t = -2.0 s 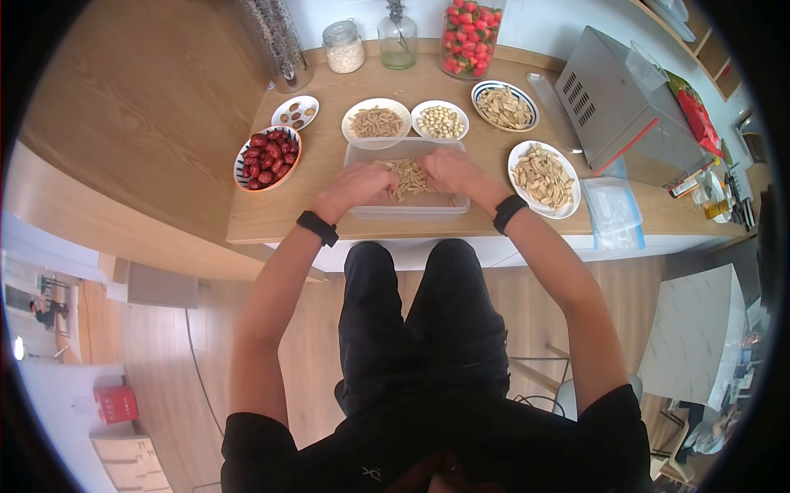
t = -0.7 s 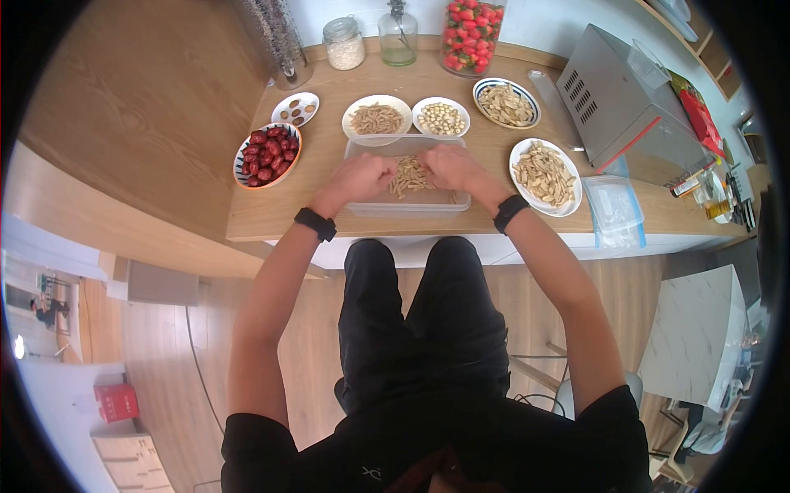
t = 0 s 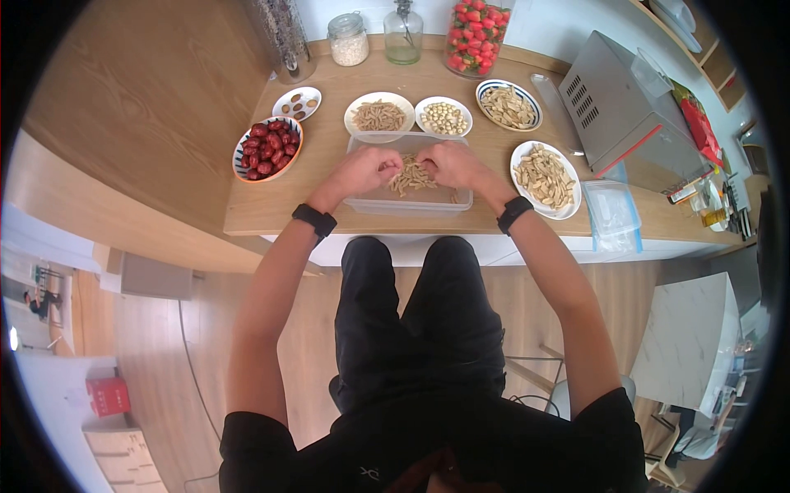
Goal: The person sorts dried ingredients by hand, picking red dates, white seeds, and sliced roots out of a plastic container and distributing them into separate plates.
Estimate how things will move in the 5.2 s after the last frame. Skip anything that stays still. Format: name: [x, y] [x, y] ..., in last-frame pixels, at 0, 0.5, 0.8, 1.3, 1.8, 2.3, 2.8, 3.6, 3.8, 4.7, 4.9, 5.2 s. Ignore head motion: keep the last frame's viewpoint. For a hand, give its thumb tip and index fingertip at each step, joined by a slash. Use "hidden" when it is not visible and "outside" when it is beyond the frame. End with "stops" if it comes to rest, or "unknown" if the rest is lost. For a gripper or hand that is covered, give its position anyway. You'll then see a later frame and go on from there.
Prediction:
thin dried root piece: hidden [418, 163] [414, 153] [398, 96] hidden hidden hidden hidden hidden hidden hidden hidden
thin dried root piece: hidden [394, 183] [391, 188] [394, 184] [390, 131] [394, 114] hidden hidden hidden hidden hidden hidden
left hand: [395, 171]/[398, 167] [393, 172]/[397, 169] [392, 174]/[392, 170] [389, 176]/[389, 174] [390, 136]/[391, 138] [390, 120]/[393, 108] [390, 176]/[395, 168] [387, 173]/[389, 167] [388, 173]/[387, 168] [393, 161]/[390, 156] [393, 165]/[391, 159] [389, 169]/[386, 170]
right hand: [432, 166]/[424, 165] [432, 166]/[422, 164] [423, 156]/[414, 155] [403, 101]/[398, 100] [428, 150]/[423, 148] [429, 168]/[418, 159] [424, 170]/[411, 161] [424, 174]/[416, 171] [426, 175]/[423, 171] [425, 167]/[421, 161] [416, 161]/[419, 157] [411, 141]/[417, 141]

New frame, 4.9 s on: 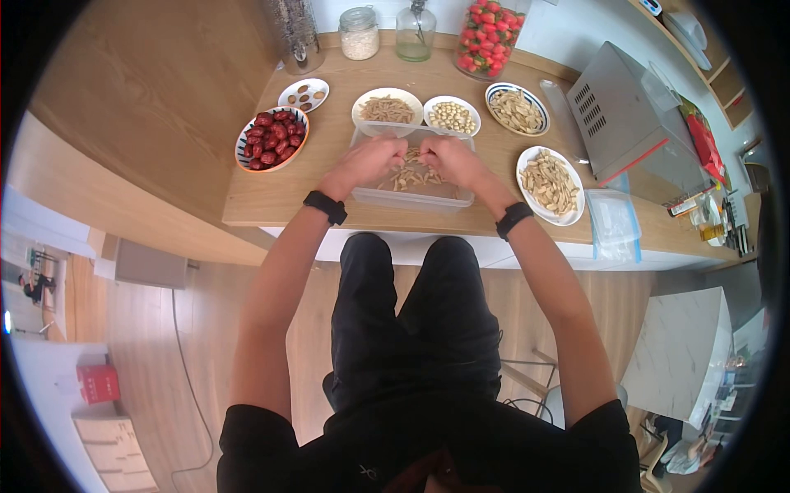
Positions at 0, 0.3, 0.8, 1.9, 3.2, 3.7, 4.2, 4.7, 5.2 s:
thin dried root piece: [420, 153] [419, 143] [404, 92] hidden hidden hidden hidden hidden hidden
thin dried root piece: hidden hidden hidden hidden [402, 153] [386, 78] hidden hidden hidden
left hand: [400, 162]/[398, 156] [396, 166]/[393, 166] [392, 167]/[391, 168] [379, 89]/[382, 85] [393, 156]/[397, 152] [385, 77]/[384, 80] [399, 172]/[400, 167] stops
right hand: [424, 159]/[426, 156] [420, 138]/[426, 139] [409, 95]/[404, 93] [425, 168]/[417, 164] [426, 169]/[424, 167] [430, 171]/[429, 169] [426, 165]/[422, 163] [407, 90]/[406, 86] [427, 169]/[424, 163]

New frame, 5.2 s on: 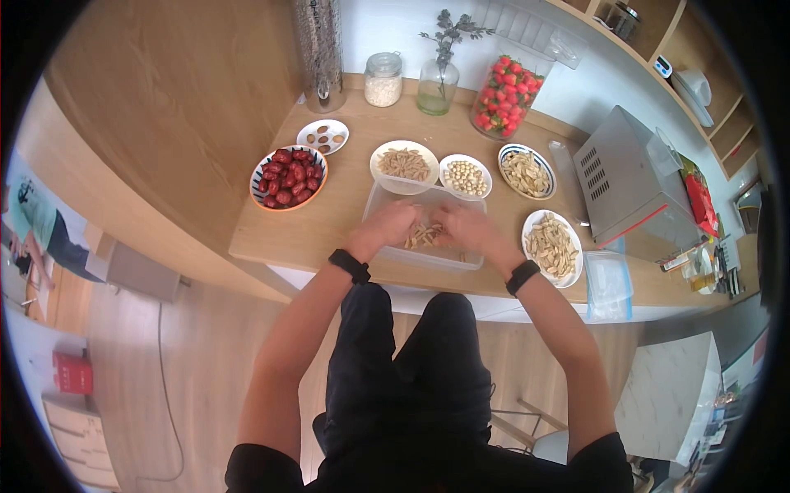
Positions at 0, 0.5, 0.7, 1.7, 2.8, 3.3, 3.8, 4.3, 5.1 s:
left hand: [410, 231]/[413, 225] [408, 225]/[413, 221] [410, 223]/[414, 218] [416, 240]/[410, 237] [413, 132]/[411, 139] [421, 215]/[419, 207] [407, 235]/[406, 235] stops
right hand: [440, 230]/[438, 223] [445, 223]/[441, 221] [445, 223]/[440, 220] [430, 232]/[426, 230] [442, 236]/[439, 234] [444, 235]/[441, 233] [441, 236]/[439, 232] [438, 222]/[437, 216] [424, 214]/[417, 207]

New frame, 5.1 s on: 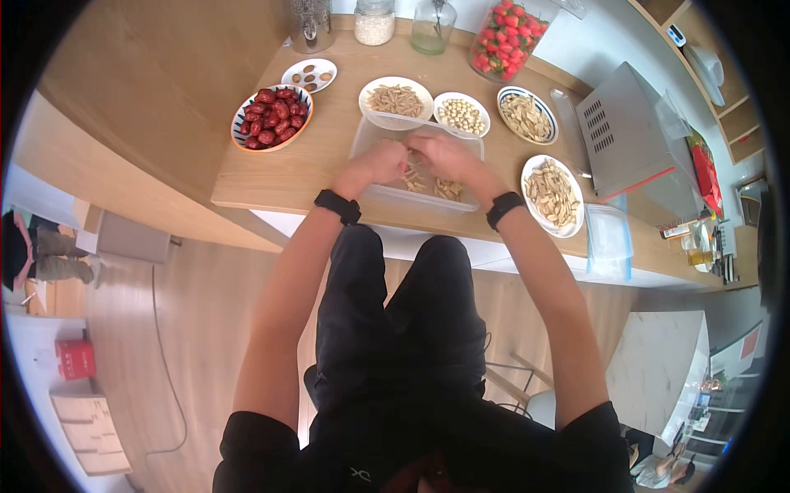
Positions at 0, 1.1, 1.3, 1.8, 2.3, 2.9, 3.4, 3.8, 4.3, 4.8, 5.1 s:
thin dried root piece: hidden [408, 150] [409, 141] [421, 84] hidden hidden hidden hidden hidden hidden hidden
left hand: [398, 171]/[398, 169] [402, 149]/[408, 138] [400, 154]/[406, 145] [391, 164]/[398, 159] [401, 165]/[411, 158] [399, 164]/[399, 163] [401, 168]/[402, 165] [398, 170]/[397, 169] [395, 168]/[396, 167] [409, 140]/[412, 139] [407, 86]/[408, 85]
right hand: [417, 150]/[410, 142] [416, 153]/[413, 147] [413, 148]/[415, 144] [423, 87]/[430, 88] [432, 134]/[438, 126] [419, 160]/[416, 154] [416, 164]/[414, 159] [426, 146]/[421, 143] [420, 92]/[420, 90] [439, 123]/[441, 127] [439, 122]/[440, 127]

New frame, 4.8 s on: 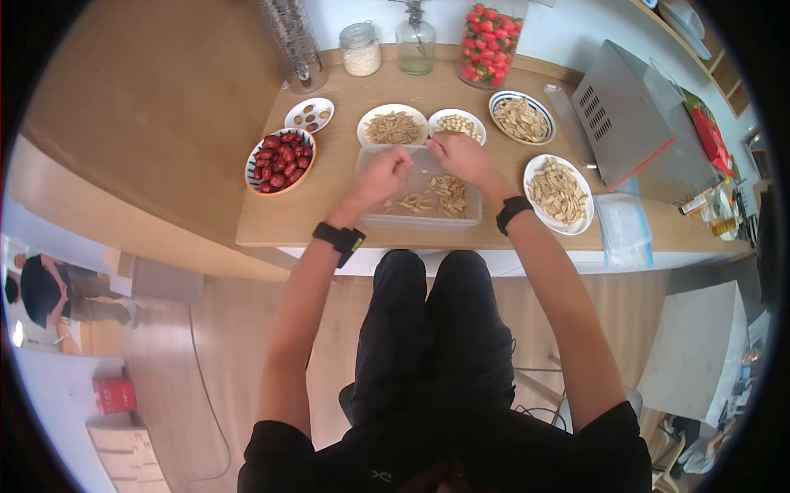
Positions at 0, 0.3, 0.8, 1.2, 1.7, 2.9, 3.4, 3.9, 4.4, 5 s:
left hand: [405, 166]/[407, 164] [395, 114]/[396, 113] [395, 155]/[397, 151] [385, 172]/[386, 172] [383, 176]/[384, 170] [374, 97]/[370, 92] [383, 183]/[389, 176] [401, 206]/[394, 196] [406, 189]/[406, 184] [411, 189]/[414, 185]
right hand: [431, 144]/[434, 147] [431, 143]/[434, 148] [430, 144]/[435, 149] [430, 143]/[433, 148] [432, 142]/[432, 141] [434, 188]/[431, 187] [432, 181]/[428, 173] [451, 210]/[444, 211] [448, 178]/[443, 175] [444, 177]/[436, 171]

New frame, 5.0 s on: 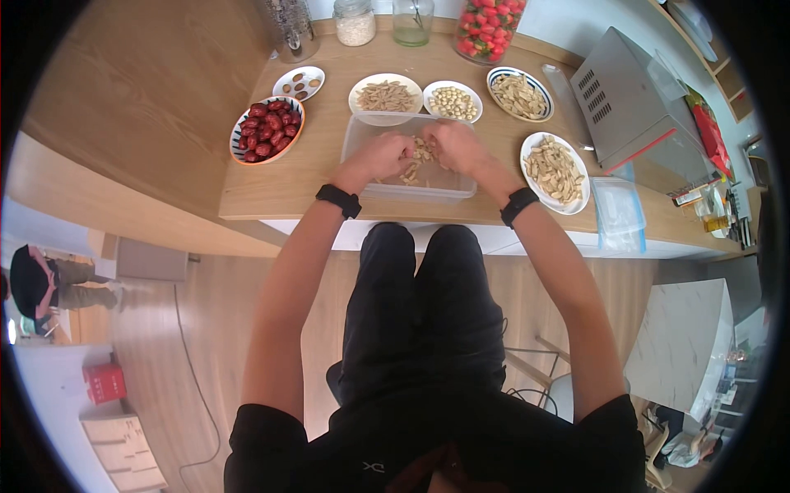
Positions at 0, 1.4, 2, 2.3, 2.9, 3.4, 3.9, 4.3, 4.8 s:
thin dried root piece: hidden hidden hidden hidden hidden hidden hidden [423, 140] [403, 81]
left hand: [404, 159]/[407, 155] [412, 147]/[412, 143] [408, 145]/[408, 143] [399, 115]/[402, 112] [395, 120]/[396, 118] [399, 152]/[403, 147] stops
right hand: [439, 148]/[431, 141] [429, 148]/[429, 146] [431, 143]/[431, 145] [427, 120]/[422, 122] [430, 114]/[420, 112] [438, 149]/[433, 149] [438, 154]/[436, 154] [433, 152]/[433, 147] [408, 86]/[407, 84]

